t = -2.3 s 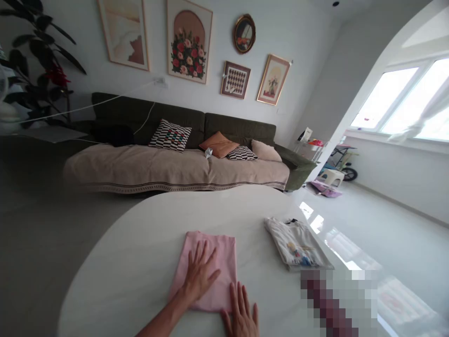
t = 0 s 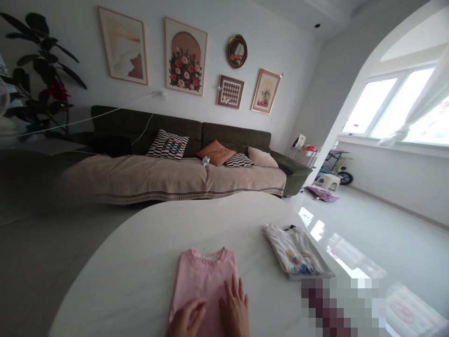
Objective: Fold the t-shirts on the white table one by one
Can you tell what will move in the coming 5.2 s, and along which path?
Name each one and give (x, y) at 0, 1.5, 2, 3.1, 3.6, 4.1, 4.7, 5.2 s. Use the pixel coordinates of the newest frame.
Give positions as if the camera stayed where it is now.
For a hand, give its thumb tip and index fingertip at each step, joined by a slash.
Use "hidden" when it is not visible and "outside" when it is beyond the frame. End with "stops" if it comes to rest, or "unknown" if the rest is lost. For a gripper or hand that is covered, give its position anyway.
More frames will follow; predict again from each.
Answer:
pink t-shirt: (205, 290) (204, 293) (204, 294) (206, 294) (228, 293) (255, 290) (298, 244) (261, 238)
folded white t-shirt with colorful cartoon print: (296, 251) (296, 251) (296, 251) (296, 251) (296, 251) (296, 251) (296, 251) (267, 243)
left hand: (203, 304)/(202, 296) (180, 258)/(179, 255) (182, 260)/(183, 260) (195, 301)/(196, 278) unknown
right hand: (225, 299)/(225, 282) (224, 304)/(228, 288) (225, 304)/(228, 288) (233, 316)/(237, 296) unknown

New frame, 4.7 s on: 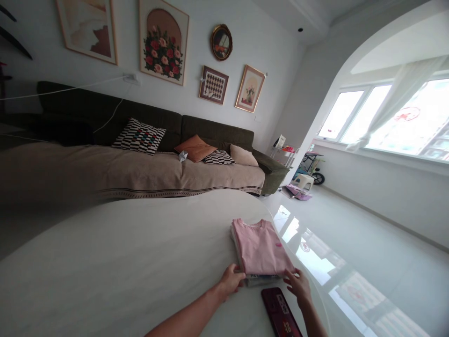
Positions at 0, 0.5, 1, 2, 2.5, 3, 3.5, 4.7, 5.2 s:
pink t-shirt: (260, 247) (216, 243) (147, 237) hidden hidden hidden hidden hidden hidden
folded white t-shirt with colorful cartoon print: (261, 279) (222, 263) (165, 241) (108, 262) (52, 315) (47, 310) stops
white t-shirt with pink print: hidden hidden (206, 222) (82, 252) (22, 293) outside hidden outside outside
light grey t-shirt: hidden hidden (188, 214) (116, 229) (70, 260) (50, 244) (168, 259) (162, 259) outside

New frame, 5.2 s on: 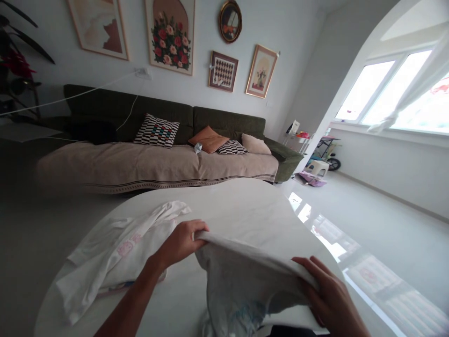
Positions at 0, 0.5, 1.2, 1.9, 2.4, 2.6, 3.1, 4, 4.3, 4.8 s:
light grey t-shirt: (249, 286) (262, 291) (232, 229) (228, 244) (223, 271) stops
left hand: (206, 238)/(208, 241) (176, 222)/(185, 220) (192, 258)/(206, 250) (184, 283)/(195, 280) (181, 315)/(189, 312) (211, 284)/(211, 263) (213, 288)/(212, 265) unknown
right hand: (303, 279)/(292, 258) (345, 279)/(328, 260) (281, 267)/(271, 256) (280, 280)/(274, 274) (274, 290)/(270, 285) (230, 277)/(232, 261) unknown

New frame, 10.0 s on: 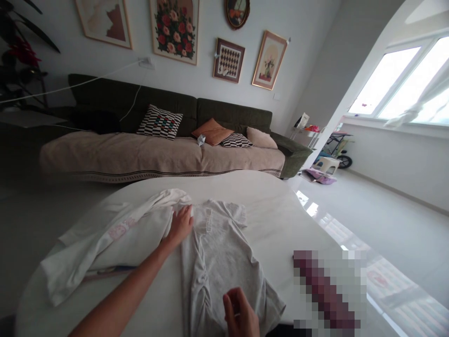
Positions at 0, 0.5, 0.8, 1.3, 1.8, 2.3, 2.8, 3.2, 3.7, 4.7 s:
light grey t-shirt: (223, 262) (218, 262) (221, 261) (220, 258) (216, 261) (216, 261) (223, 253) (223, 256) (221, 261) (216, 276)
left hand: (191, 218)/(193, 208) (187, 247)/(190, 233) (186, 248)/(189, 234) (187, 247)/(190, 233) (190, 247)/(192, 233) stops
right hand: (225, 297)/(225, 306) (209, 216)/(213, 213) (205, 217)/(210, 216) (203, 213)/(204, 214) (211, 224)/(212, 219) (237, 271)/(236, 265) (238, 217)/(241, 219) (239, 219)/(244, 220) unknown

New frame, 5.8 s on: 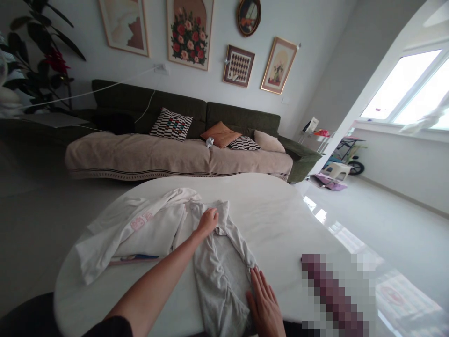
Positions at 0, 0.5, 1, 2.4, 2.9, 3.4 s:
light grey t-shirt: (223, 264) (222, 258) (222, 258) (223, 252) stops
left hand: (217, 215)/(218, 211) (226, 205)/(222, 205) (217, 206)/(216, 203) (225, 212)/(218, 200) (224, 209)/(218, 199) (198, 309)/(216, 295)

